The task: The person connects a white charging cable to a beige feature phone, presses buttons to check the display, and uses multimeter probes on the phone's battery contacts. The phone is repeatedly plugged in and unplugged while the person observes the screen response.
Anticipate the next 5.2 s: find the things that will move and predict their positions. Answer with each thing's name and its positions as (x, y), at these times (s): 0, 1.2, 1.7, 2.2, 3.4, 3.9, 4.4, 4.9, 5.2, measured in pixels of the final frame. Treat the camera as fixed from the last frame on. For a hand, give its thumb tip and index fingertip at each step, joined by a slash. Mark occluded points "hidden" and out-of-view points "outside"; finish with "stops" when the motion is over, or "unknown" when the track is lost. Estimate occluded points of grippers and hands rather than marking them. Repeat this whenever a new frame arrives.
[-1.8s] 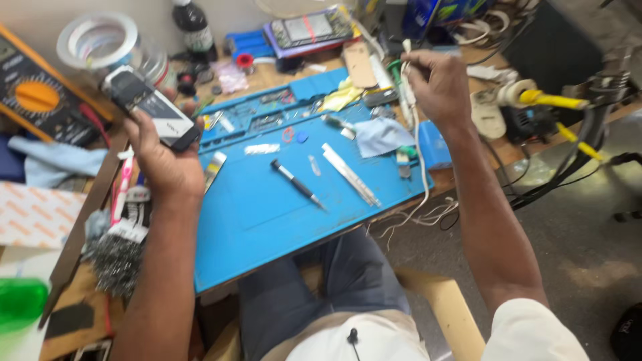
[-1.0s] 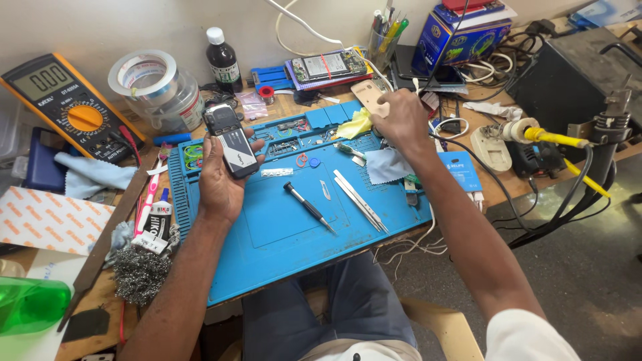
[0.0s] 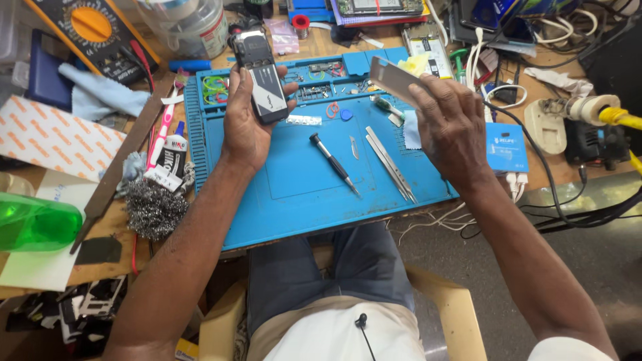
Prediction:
beige feature phone: (261, 76) (310, 64) (321, 74) (316, 64) (310, 87) (311, 94) (327, 88) (252, 187) (303, 249)
beige phone back cover: (401, 83) (312, 63) (322, 76) (317, 66) hidden hidden hidden hidden hidden
left hand: (241, 71)/(258, 57) (308, 61)/(312, 32) (308, 64)/(319, 53) (301, 65)/(310, 63) (285, 64)/(289, 52) (301, 75)/(303, 73) (299, 85)/(301, 74) (222, 167)/(262, 143) (291, 241)/(317, 219)
right hand: (418, 110)/(412, 87) (324, 97)/(346, 88) (335, 45)/(332, 36) (324, 76)/(321, 66) (329, 94)/(319, 80) (328, 99)/(325, 85) (342, 94)/(335, 78) (468, 236)/(453, 227) (416, 248)/(418, 221)

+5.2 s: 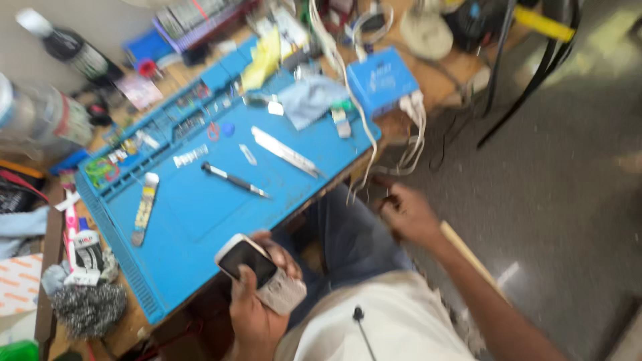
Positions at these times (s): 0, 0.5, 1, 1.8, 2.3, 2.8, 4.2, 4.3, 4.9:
beige feature phone: (261, 275) (277, 288) (299, 279) (238, 184) (274, 228) (244, 264) (238, 185) (236, 186) (229, 190)
white charging cable: (406, 165) (406, 165) (420, 174) (483, 222) (450, 222) (608, 208) (226, 223) (229, 220) (258, 211)
left hand: (240, 275)/(264, 239) (268, 284)/(282, 252) (298, 266)/(304, 244) (239, 186)/(254, 154) (263, 232)/(284, 206) (259, 265)/(268, 245) (227, 185)/(237, 167) (225, 186)/(233, 166) (232, 191)/(217, 178)
right hand: (388, 211)/(378, 186) (418, 190)/(412, 182) (377, 211)/(376, 207) (474, 247)/(457, 240) outside outside (279, 212)/(272, 201) (280, 212)/(274, 201) (287, 207)/(282, 203)

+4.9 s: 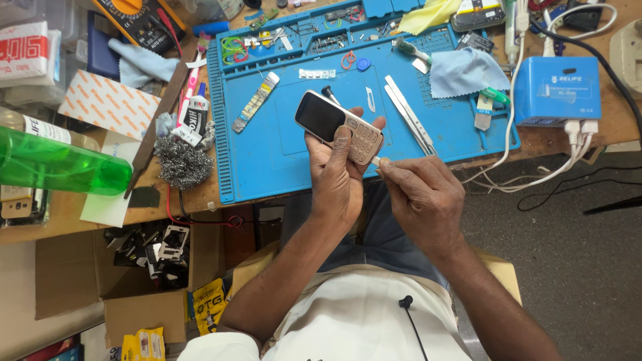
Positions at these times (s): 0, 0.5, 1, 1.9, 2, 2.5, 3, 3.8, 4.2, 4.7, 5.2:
beige feature phone: (339, 127) (299, 116) (310, 126) (293, 123) (293, 123) (293, 123) (314, 122) (384, 146) (492, 150) (484, 179) (427, 233)
white charging cable: (379, 162) (384, 210) (348, 239) (323, 239) (323, 239) (323, 239) (341, 230) (358, 240) (399, 268) (426, 309) (425, 350)
black and silver screwdriver: (330, 95) (330, 95) (358, 108) (322, 106) (322, 106) (364, 107) (404, 96) stops
left hand: (342, 130)/(329, 110) (302, 123)/(293, 97) (307, 148)/(285, 102) (99, 207)/(36, 176) (89, 200)/(2, 158) (259, 152)/(225, 103) (322, 144)/(298, 102) (382, 151)/(377, 131) (305, 103)/(287, 76) (363, 142)/(368, 118) (397, 209)/(396, 189)
right hand: (382, 171)/(383, 165) (407, 165)/(421, 133) (364, 128)/(361, 102) (550, 67)/(574, 32) (567, 70)/(599, 24) (371, 129)/(375, 85) (349, 150)/(356, 108) (390, 165)/(394, 132) (482, 150)/(494, 117) (463, 168)/(470, 132) (414, 192)/(412, 166)

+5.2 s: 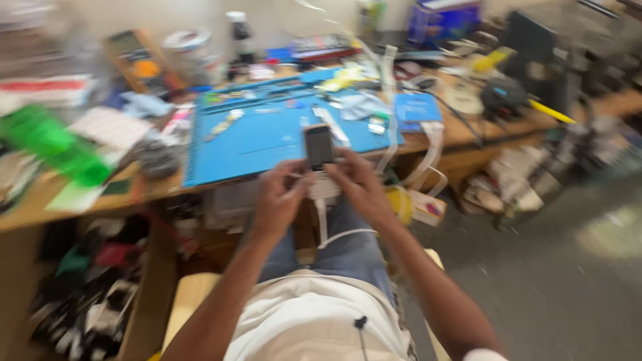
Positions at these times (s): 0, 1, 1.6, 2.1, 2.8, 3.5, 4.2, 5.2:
beige feature phone: (321, 160) (355, 142) (349, 147) (329, 132) (329, 139) (323, 142) (323, 143) (327, 147)
white charging cable: (325, 242) (352, 245) (343, 244) (328, 234) (326, 237) (347, 247) (349, 249) (334, 241)
left hand: (313, 175)/(313, 164) (370, 327)/(382, 311) (327, 211)/(324, 204) (328, 174)/(311, 90) (323, 177)/(316, 98) (310, 175)/(306, 103) (308, 178)/(304, 102) (322, 185)/(315, 109)
right hand: (326, 167)/(325, 154) (349, 156)/(351, 134) (347, 162)/(348, 142) (327, 144)/(329, 126) (328, 151)/(326, 136) (311, 152)/(312, 130) (313, 155)/(311, 134) (334, 148)/(324, 136)

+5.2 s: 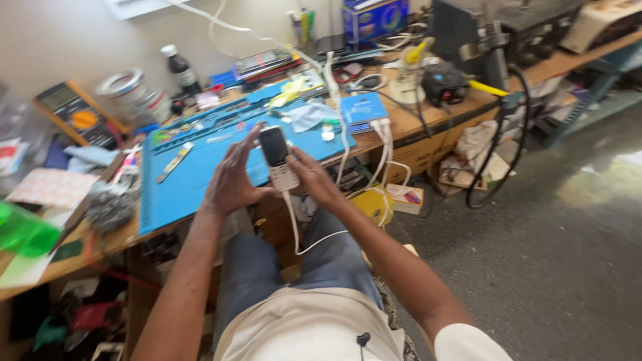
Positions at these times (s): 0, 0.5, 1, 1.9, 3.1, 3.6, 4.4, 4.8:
beige feature phone: (278, 158) (278, 158) (278, 158) (278, 158) (265, 154) (291, 185) (321, 188) (326, 196)
white charging cable: (300, 252) (301, 252) (301, 252) (301, 252) (309, 246) (334, 245) (338, 256) (336, 258)
left hand: (283, 197)/(258, 124) (280, 199)/(257, 126) (281, 200)/(256, 125) (281, 200)/(256, 126) (267, 174)/(267, 162) (306, 205)/(300, 188) (326, 209)/(327, 193) (331, 216)/(330, 198)
right hand: (290, 158)/(279, 148) (286, 159)/(274, 151) (287, 159)/(275, 149) (287, 159)/(275, 150) (284, 161)/(284, 144) (321, 223)/(314, 231) (344, 201)/(336, 193) (338, 208)/(333, 196)

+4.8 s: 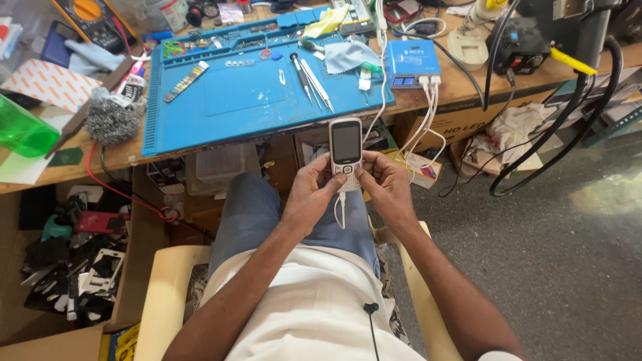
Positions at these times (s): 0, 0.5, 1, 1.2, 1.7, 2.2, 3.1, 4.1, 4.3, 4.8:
beige feature phone: (346, 154) (344, 155) (341, 162) (341, 161) (340, 162) (339, 162) (340, 159) (341, 160) (340, 159) (333, 156)
left hand: (347, 178)/(349, 158) (344, 177)/(348, 159) (339, 174)/(343, 168) (340, 174)/(342, 167) (333, 170)/(341, 163) (333, 172)/(340, 161) (335, 172)/(341, 157) (336, 170)/(343, 160) (339, 172)/(344, 163) (331, 171)/(335, 161)
right hand: (356, 171)/(353, 157) (354, 173)/(351, 158) (345, 175)/(345, 165) (344, 175)/(345, 164) (346, 174)/(345, 164) (349, 173)/(345, 164) (353, 176)/(347, 160) (351, 171)/(346, 161) (350, 171)/(346, 159) (342, 179)/(342, 157)

